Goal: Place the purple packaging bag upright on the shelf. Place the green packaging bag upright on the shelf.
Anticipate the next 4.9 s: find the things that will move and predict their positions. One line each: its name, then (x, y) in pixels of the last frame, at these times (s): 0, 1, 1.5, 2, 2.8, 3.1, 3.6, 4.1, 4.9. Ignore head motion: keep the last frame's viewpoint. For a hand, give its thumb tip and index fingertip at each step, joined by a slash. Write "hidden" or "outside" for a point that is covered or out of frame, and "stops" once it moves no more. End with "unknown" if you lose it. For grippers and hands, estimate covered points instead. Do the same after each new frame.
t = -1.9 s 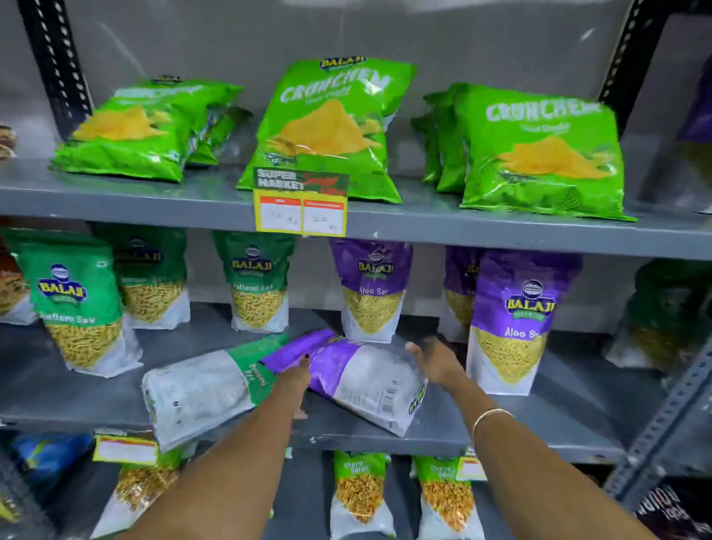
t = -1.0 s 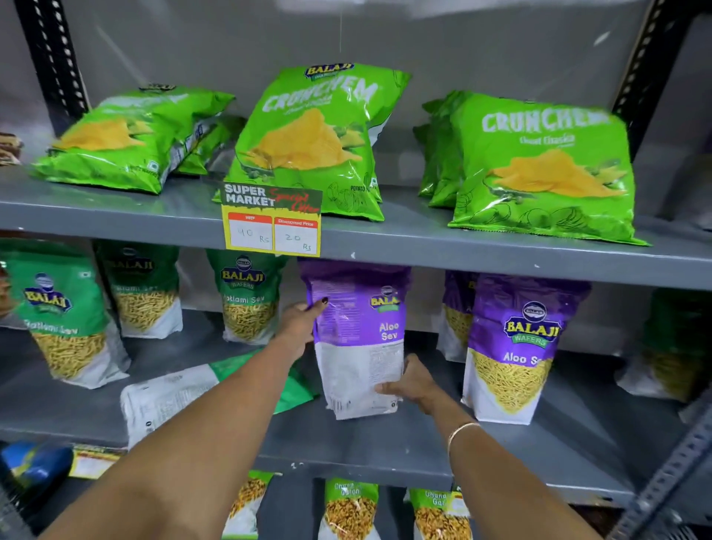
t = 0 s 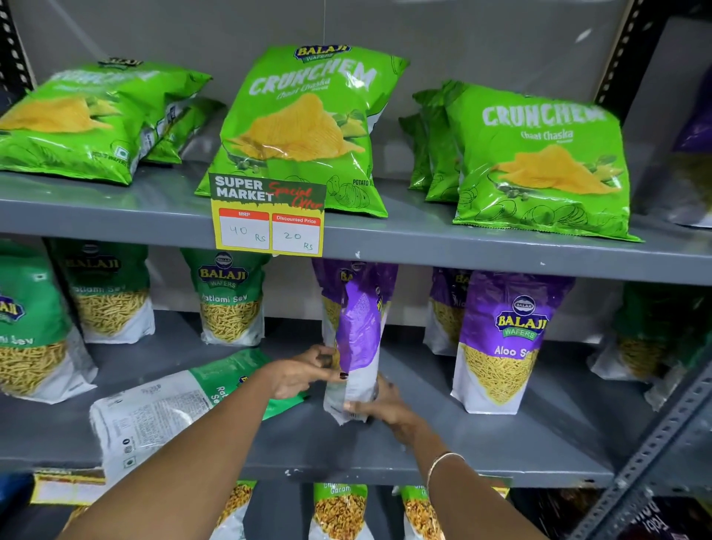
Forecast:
purple Aloo Sev bag: (356, 345) (364, 338) stops
green Ratlami Sev bag: (184, 410) (184, 410) (211, 401) (184, 415) (181, 328) (188, 321) (195, 333) (208, 333) (214, 326)
left hand: (354, 386)/(343, 356) (341, 375)/(328, 353) (276, 370)/(253, 353) (161, 384)/(159, 388) (164, 373)/(155, 353) (172, 375)/(165, 354) (184, 386)/(179, 367) (179, 371)/(173, 336) (165, 383)/(147, 366)
right hand: (336, 411)/(356, 380) (376, 392)/(384, 367) (381, 402)/(393, 398) (245, 408)/(246, 426) (221, 323)/(230, 315) (220, 344)/(244, 328) (144, 402)/(203, 381) (213, 398)/(238, 362) (228, 389)/(230, 382)

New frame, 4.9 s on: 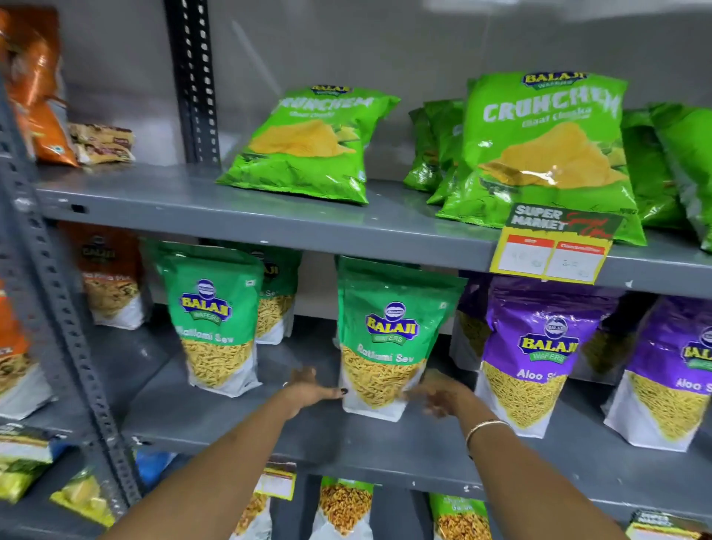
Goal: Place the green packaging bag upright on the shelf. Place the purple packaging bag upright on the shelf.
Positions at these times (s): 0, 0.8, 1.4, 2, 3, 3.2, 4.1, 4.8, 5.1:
green Ratlami Sev bag: (387, 337) (387, 337) (387, 337) (387, 337) (383, 337) (378, 350) (377, 366) (340, 370) (340, 370)
green Ratlami Sev bag: (211, 317) (210, 318) (159, 354) (123, 362) (352, 406) stops
left hand: (344, 388)/(312, 369) (199, 368)/(191, 349) (170, 403)/(157, 385) (168, 408)/(162, 381) (357, 389)/(348, 365) (354, 401)/(339, 380) (348, 450)/(317, 429) (522, 409)/(492, 383) (520, 416)/(511, 393)
right hand: (401, 399)/(404, 392) (214, 370)/(245, 353) (190, 401)/(231, 379) (191, 403)/(225, 381) (385, 400)/(396, 367) (390, 415)/(401, 378) (397, 444)/(423, 406) (544, 414)/(561, 383) (547, 428)/(541, 398)

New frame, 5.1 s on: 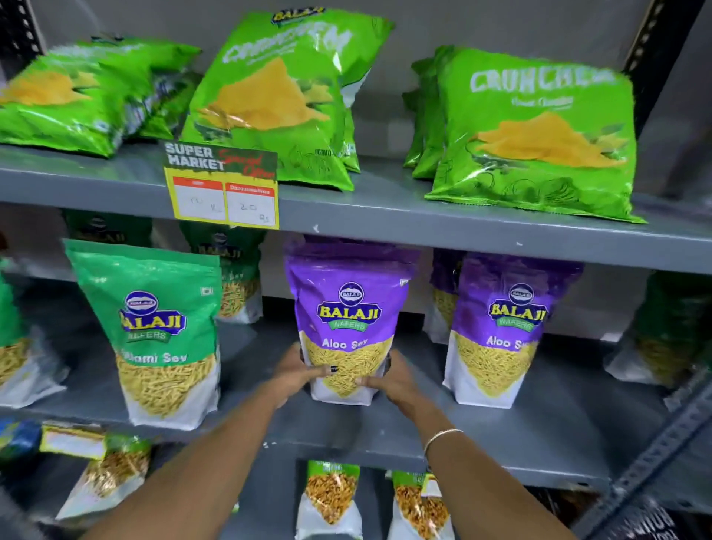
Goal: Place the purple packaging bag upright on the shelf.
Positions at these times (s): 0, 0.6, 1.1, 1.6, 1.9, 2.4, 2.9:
purple Aloo Sev bag: (348, 325) (346, 351) (345, 353) (338, 350) stops
purple Aloo Sev bag: (503, 330) (503, 330) (503, 330) (503, 330) (488, 329) (500, 351) (513, 365)
left hand: (331, 375)/(326, 353) (336, 409)/(317, 378) (319, 433)/(295, 414) (476, 396)/(453, 377) (507, 380)/(463, 363) (496, 412)/(483, 394) (510, 429)/(485, 410)
right hand: (353, 387)/(372, 359) (357, 423)/(377, 389) (366, 421)/(402, 385) (499, 388)/(534, 371) (503, 389)/(512, 360) (524, 424)/(528, 389) (539, 444)/(545, 410)

